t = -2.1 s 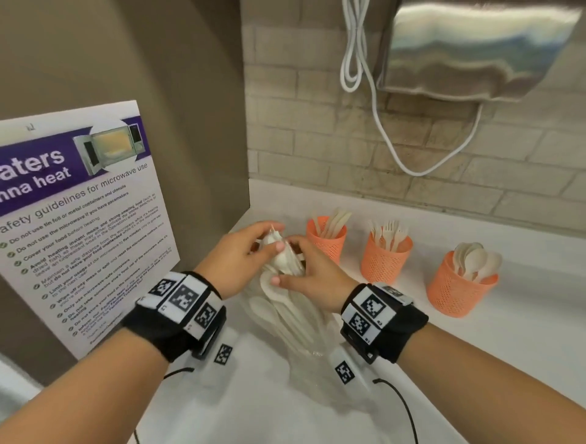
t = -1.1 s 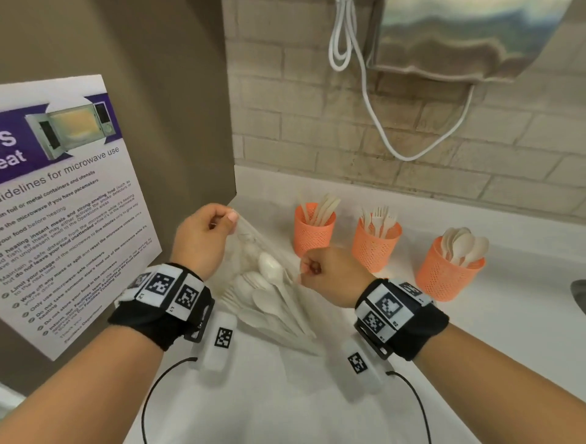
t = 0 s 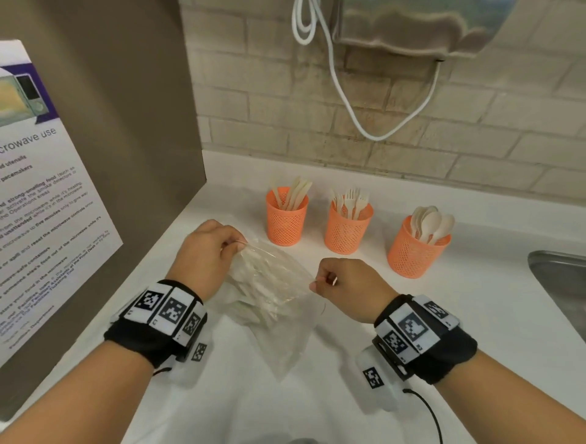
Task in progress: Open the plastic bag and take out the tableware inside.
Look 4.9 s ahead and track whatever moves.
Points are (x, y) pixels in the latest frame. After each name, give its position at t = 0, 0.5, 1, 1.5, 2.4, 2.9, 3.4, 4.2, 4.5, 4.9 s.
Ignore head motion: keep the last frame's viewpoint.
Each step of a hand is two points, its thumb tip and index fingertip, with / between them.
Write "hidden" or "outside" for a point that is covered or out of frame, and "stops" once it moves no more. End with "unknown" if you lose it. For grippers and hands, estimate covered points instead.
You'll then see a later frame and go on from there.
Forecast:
clear plastic bag: (273, 298) (267, 303) (255, 299) (219, 292) (217, 287) (213, 285) (206, 282) (208, 278) (211, 279) (214, 287)
bunch of white plastic cutlery: hidden hidden hidden hidden hidden (216, 277) (218, 269) (229, 273) (241, 280) (259, 268)
left hand: (238, 241)/(244, 242) (239, 258)/(234, 259) (210, 304)/(223, 298) (160, 273)/(192, 248) (201, 335)/(187, 271) (192, 317)/(180, 263) (186, 313)/(174, 261) (190, 324)/(179, 263) (192, 317)/(178, 260) (174, 304)/(169, 254)
right hand: (309, 281)/(321, 287) (314, 321)/(323, 321) (276, 291)/(269, 272) (240, 304)/(239, 306) (208, 289)/(210, 294) (169, 279)/(190, 288) (173, 275)/(197, 287) (203, 276)/(198, 277) (216, 284)/(210, 285) (226, 273)/(226, 268)

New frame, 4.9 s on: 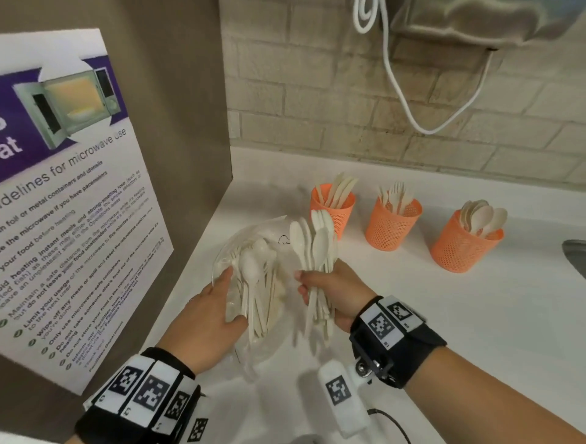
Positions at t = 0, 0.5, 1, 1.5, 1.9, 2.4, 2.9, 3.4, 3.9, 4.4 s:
clear plastic bag: (254, 288) (255, 280) (255, 278) (254, 285) (249, 287) (252, 296) (235, 297) stops
bunch of white plastic cutlery: (317, 270) (512, 313) (531, 324) (538, 328) stops
left hand: (243, 313)/(230, 260) (273, 307)/(255, 262) (288, 318)/(266, 273) (263, 331)/(237, 282) (252, 340)/(197, 274) (243, 351)/(224, 289) unknown
right hand: (296, 278)/(298, 273) (499, 318)/(529, 318) (512, 314)/(570, 301) (380, 287)/(376, 264) (293, 311)/(299, 316) (263, 289)/(276, 298) unknown

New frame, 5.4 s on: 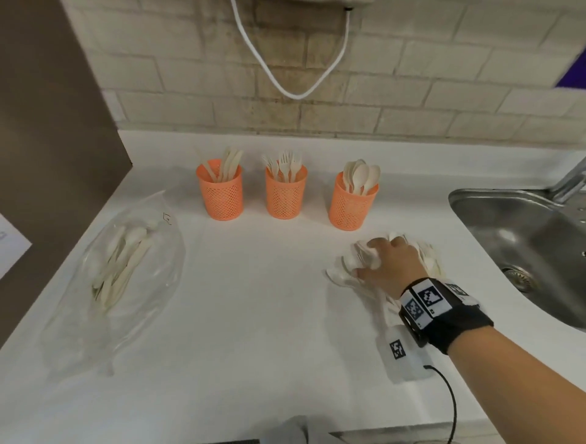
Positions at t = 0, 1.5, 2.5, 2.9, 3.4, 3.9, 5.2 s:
clear plastic bag: (119, 279) hidden (115, 285) (117, 283) (79, 283) (83, 294) (94, 284)
bunch of white plastic cutlery: (119, 265) (119, 265) (129, 266) (127, 267) (126, 267) (132, 260) (146, 249)

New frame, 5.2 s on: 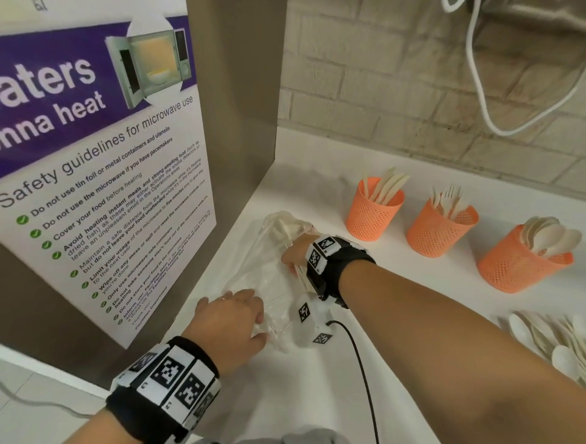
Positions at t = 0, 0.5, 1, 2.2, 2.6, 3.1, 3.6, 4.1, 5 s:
clear plastic bag: (264, 279) (268, 263) (276, 242) (295, 242) (295, 242) (295, 242) (295, 242) (295, 242) hidden
bunch of white plastic cutlery: (295, 252) (304, 258) (338, 262) hidden hidden hidden hidden hidden hidden
left hand: (269, 330)/(262, 316) (279, 308)/(270, 265) (281, 304)/(272, 294) unknown
right hand: (294, 262)/(298, 261) (295, 267)/(296, 263) (338, 276)/(351, 279) unknown

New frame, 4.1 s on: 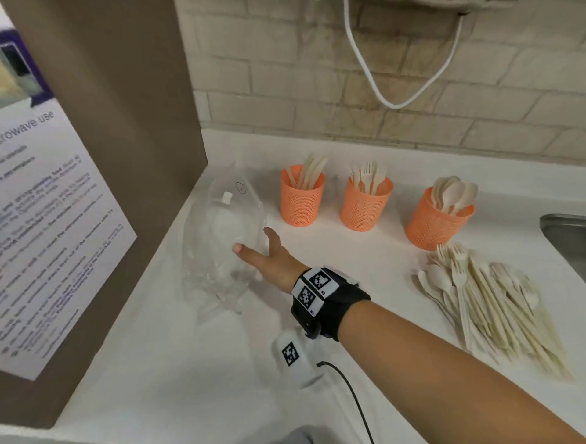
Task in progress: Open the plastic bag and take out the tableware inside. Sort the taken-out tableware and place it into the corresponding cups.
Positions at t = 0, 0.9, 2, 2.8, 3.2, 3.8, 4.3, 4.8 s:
clear plastic bag: (223, 240) hidden (216, 193) stops

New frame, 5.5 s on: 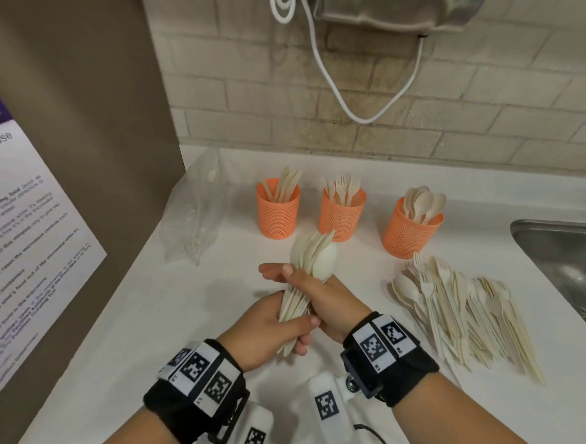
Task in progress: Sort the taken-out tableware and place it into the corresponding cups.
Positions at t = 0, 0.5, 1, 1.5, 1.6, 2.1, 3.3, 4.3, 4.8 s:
bunch of white spoons, forks and knives: (302, 284) (261, 262) (260, 261) (273, 258) (274, 259) (265, 257) (263, 254) (261, 251) (269, 249)
white plastic knives: hidden hidden hidden hidden hidden (301, 250) (313, 237) (311, 232) (304, 230)
left hand: (317, 317)/(315, 318) (268, 277)/(271, 290) (273, 277)/(283, 276) (286, 286)/(297, 278) (288, 285)/(297, 279) (279, 271)/(290, 262) (274, 268)/(287, 261) (267, 264)/(276, 254) (278, 275)/(280, 257)
right hand: (280, 265)/(266, 272) (270, 268)/(260, 269) (281, 259)/(292, 248) (276, 262)/(280, 250) (276, 263)/(281, 260) (298, 249)/(298, 252) (303, 235)/(304, 244) (278, 246)/(294, 243) (276, 250)/(284, 247)

